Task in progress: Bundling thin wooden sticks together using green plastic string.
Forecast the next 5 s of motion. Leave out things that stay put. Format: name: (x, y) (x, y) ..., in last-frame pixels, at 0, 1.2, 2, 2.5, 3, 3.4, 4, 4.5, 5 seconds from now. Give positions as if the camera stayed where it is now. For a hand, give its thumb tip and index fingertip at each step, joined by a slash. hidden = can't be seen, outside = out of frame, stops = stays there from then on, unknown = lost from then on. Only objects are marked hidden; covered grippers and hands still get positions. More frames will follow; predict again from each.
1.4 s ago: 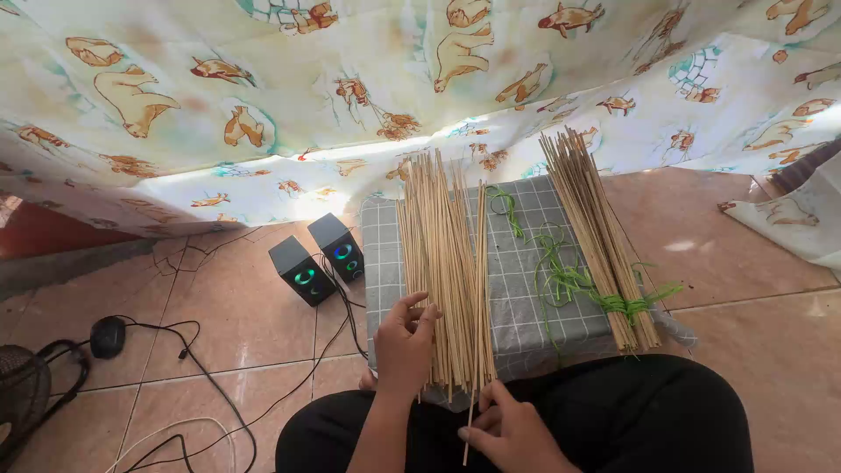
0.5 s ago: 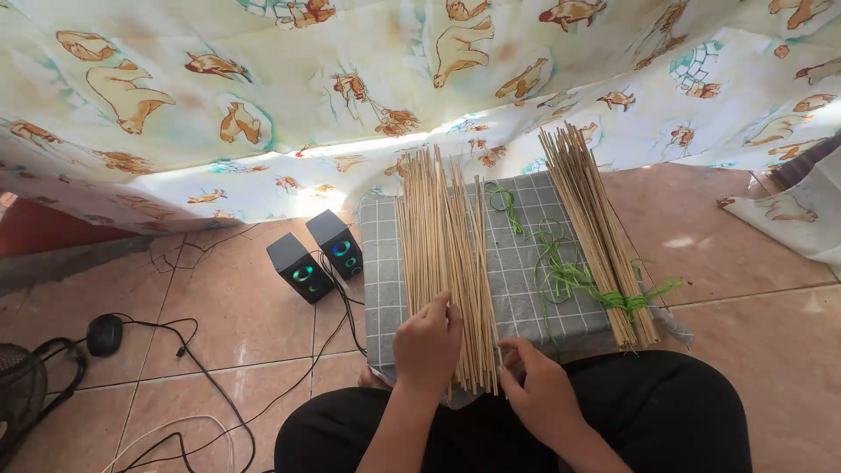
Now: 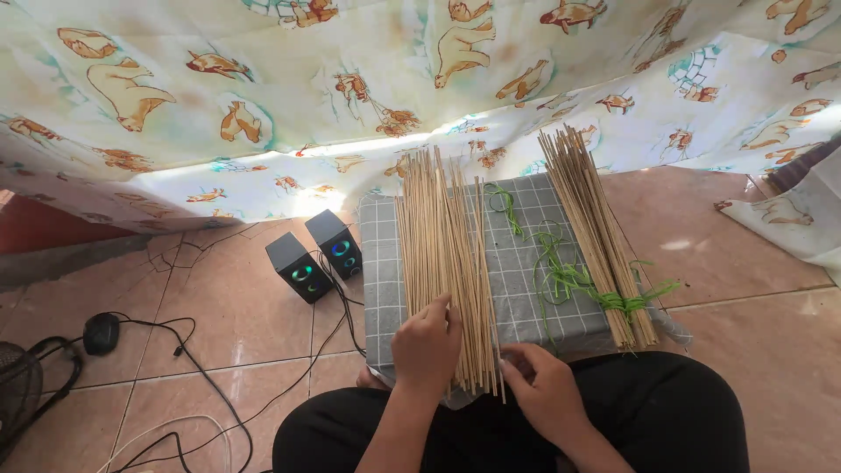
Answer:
left hand: (447, 313)/(444, 296) (441, 320)/(438, 302) (444, 323)/(447, 305) (438, 323)/(436, 303) (445, 322)/(433, 304) (443, 323)/(431, 297) (448, 328)/(446, 305) (458, 329)/(446, 305) (467, 329)/(445, 311)
right hand: (504, 369)/(502, 354) (463, 358)/(477, 321) (458, 358)/(477, 309) (457, 355)/(483, 307) (467, 360)/(487, 313) (475, 360)/(487, 310) (489, 358)/(481, 321) (497, 363)/(506, 321) (483, 359)/(489, 319)

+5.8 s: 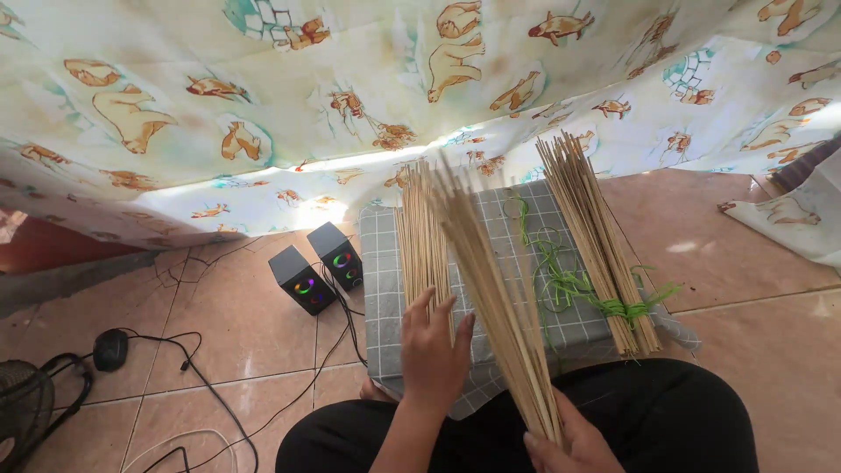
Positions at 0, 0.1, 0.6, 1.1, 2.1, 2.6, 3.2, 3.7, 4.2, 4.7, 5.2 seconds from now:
bundle of thin wooden sticks: (497, 309) (482, 309) (434, 289) (472, 180) (425, 226) (404, 234) (460, 235) (486, 245) (462, 246) (359, 258) (379, 258)
green plastic string: (522, 218) (522, 218) (522, 218) (522, 218) (522, 218) (529, 218) (539, 272) (611, 294) (556, 301) (445, 266) (457, 275)
left hand: (470, 318)/(453, 298) (472, 319)/(450, 289) (497, 332)/(495, 311) (505, 260)/(504, 250) (492, 279)/(497, 277) (484, 277)/(484, 278) (521, 309)/(515, 309) (525, 316)/(523, 295) (506, 306)/(509, 311) (404, 281)/(415, 286) (391, 282)/(427, 285)
right hand: (534, 444)/(533, 384) (532, 453)/(522, 387) (511, 453)/(488, 397) (532, 387)/(526, 364) (556, 310)/(558, 297) (546, 229)/(541, 228) (564, 269)/(555, 245) (624, 277)/(608, 268) (599, 284)/(593, 269) (640, 259)/(627, 249) (675, 256)/(655, 248)

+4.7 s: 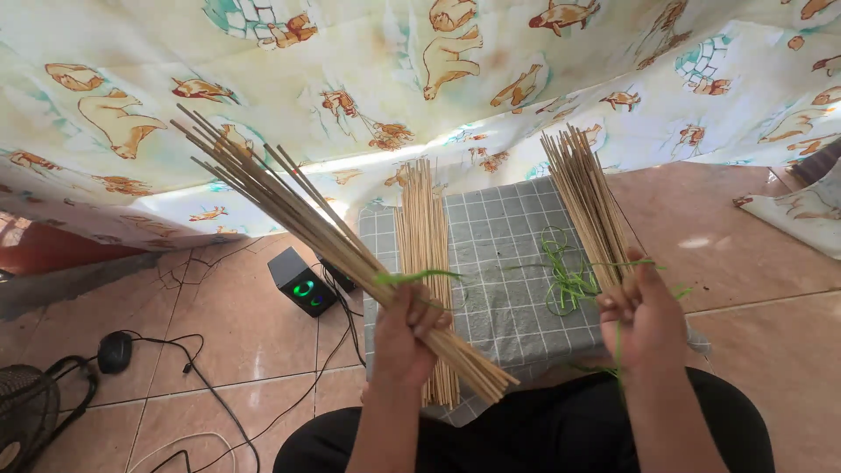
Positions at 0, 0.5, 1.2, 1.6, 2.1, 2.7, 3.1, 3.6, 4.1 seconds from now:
bundle of thin wooden sticks: (355, 263) (375, 264) (380, 246) (473, 239) (450, 243) (411, 249) (376, 253) (390, 260) (351, 371)
green plastic string: (440, 275) (452, 284) (463, 292) (507, 330) (567, 368) (522, 298) (503, 295) (516, 291) (514, 310)
left hand: (401, 286)/(412, 291) (387, 288)/(424, 292) (435, 296)/(445, 301) (499, 319)/(505, 323) (497, 292)/(505, 287) (493, 294)/(493, 284) (473, 293)/(483, 304) (484, 323)/(363, 291) (462, 386)/(462, 384)
right hand: (648, 263)/(634, 252) (686, 260)/(664, 251) (764, 287)/(785, 260) (505, 342)/(499, 281) (618, 284)/(611, 266) (479, 349)/(479, 335) (478, 365)/(477, 331) (508, 345)/(526, 345) (496, 385)/(505, 375)

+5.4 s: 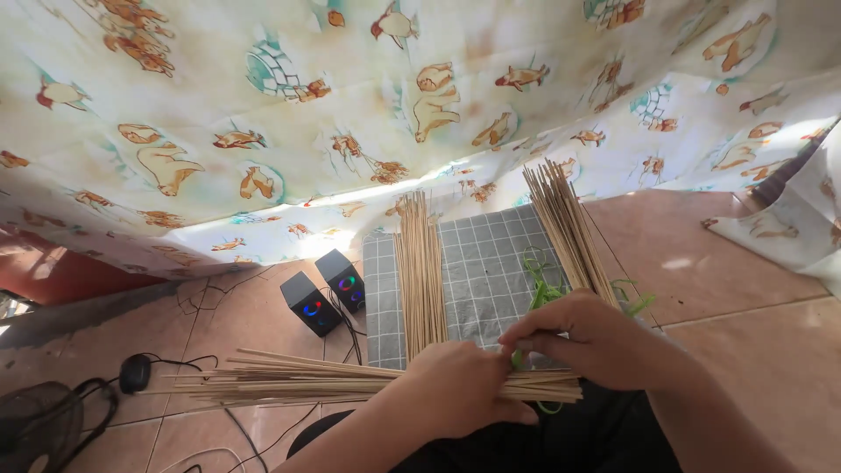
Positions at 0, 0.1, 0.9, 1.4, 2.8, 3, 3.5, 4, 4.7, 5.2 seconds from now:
bundle of thin wooden sticks: (374, 384) (380, 378) (397, 380) (373, 404) (347, 384) (335, 382) (382, 402) (323, 383) (348, 399) (400, 423)
green plastic string: (520, 360) (523, 361) (484, 309) (477, 357) (555, 408) (527, 352) (543, 424) (517, 359) (520, 373) (552, 439)
left hand: (530, 422)/(482, 391) (517, 406)/(497, 377) (502, 388)/(488, 372) (515, 431)/(526, 345) (504, 399)/(489, 410) (478, 374)/(457, 367) (500, 409)/(481, 414) (461, 356)/(451, 360) (474, 363)/(466, 372) (519, 449)/(499, 450)
right hand: (535, 349)/(509, 350) (536, 350)/(513, 346) (517, 385)/(512, 390) (532, 387)/(517, 375) (532, 291)/(528, 285) (519, 392)/(505, 391) (546, 354)/(539, 358) (548, 457)/(546, 433) (548, 446)/(545, 447) (547, 400)/(537, 406)

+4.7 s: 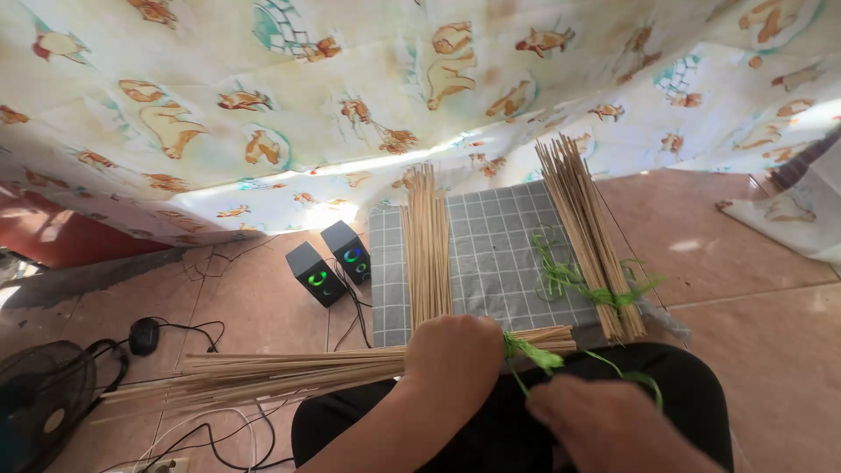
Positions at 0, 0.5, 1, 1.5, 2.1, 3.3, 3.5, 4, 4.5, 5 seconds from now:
bundle of thin wooden sticks: (355, 368) (406, 392) (349, 366) (326, 375) (358, 389) (363, 403) (333, 403) (330, 408) (347, 428) (482, 421)
green plastic string: (523, 351) (552, 414) (553, 398) (515, 344) (519, 347) (531, 371) (476, 335) (511, 359) (506, 377) (504, 346)
left hand: (478, 340)/(470, 348) (520, 421)/(500, 422) (494, 374)/(480, 381) (468, 334)/(459, 339) (473, 343)/(468, 338) (504, 381)/(478, 382) (452, 358)/(443, 362) (469, 361)/(461, 362) (497, 413)/(485, 406) (516, 362)/(504, 385)
right hand: (547, 420)/(544, 421) (548, 378)/(538, 383) (589, 387)/(579, 395) (537, 455)/(539, 439) (505, 419)/(496, 420) (528, 374)/(503, 352) (507, 403)/(508, 405) (520, 416)/(532, 412) (529, 404)/(513, 390) (526, 339)/(514, 347)

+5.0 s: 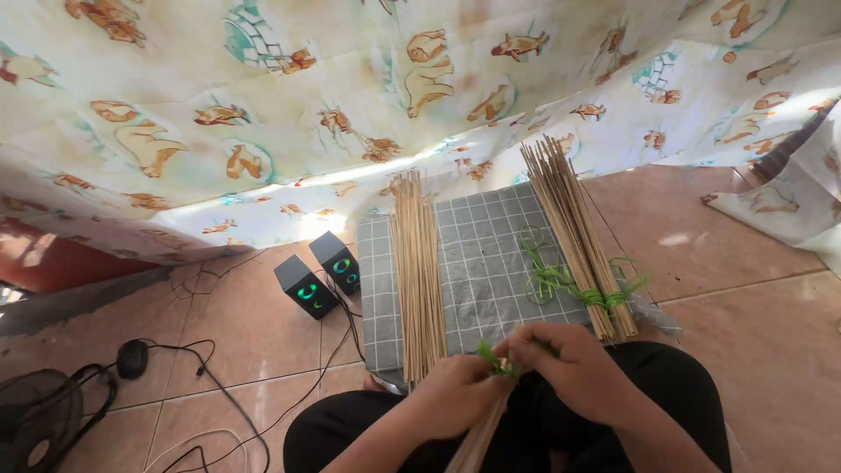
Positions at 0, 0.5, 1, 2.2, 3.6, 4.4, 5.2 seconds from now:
bundle of thin wooden sticks: (476, 440) (478, 422) (475, 421) (474, 414) (470, 427) (472, 421) (462, 422)
green plastic string: (494, 360) (504, 336) (491, 327) (497, 333) (487, 330) (490, 344) (477, 342)
left hand: (507, 376)/(496, 400) (496, 344)/(501, 330) (491, 340)/(489, 331) (484, 320)/(501, 324) (486, 336)/(488, 326) (484, 336)/(488, 341) (450, 317)/(456, 305)
right hand: (515, 352)/(504, 361) (519, 325)/(512, 333) (507, 344)/(486, 320) (507, 349)/(498, 332) (501, 341)/(500, 330) (498, 344)/(498, 336) (517, 352)/(517, 347)

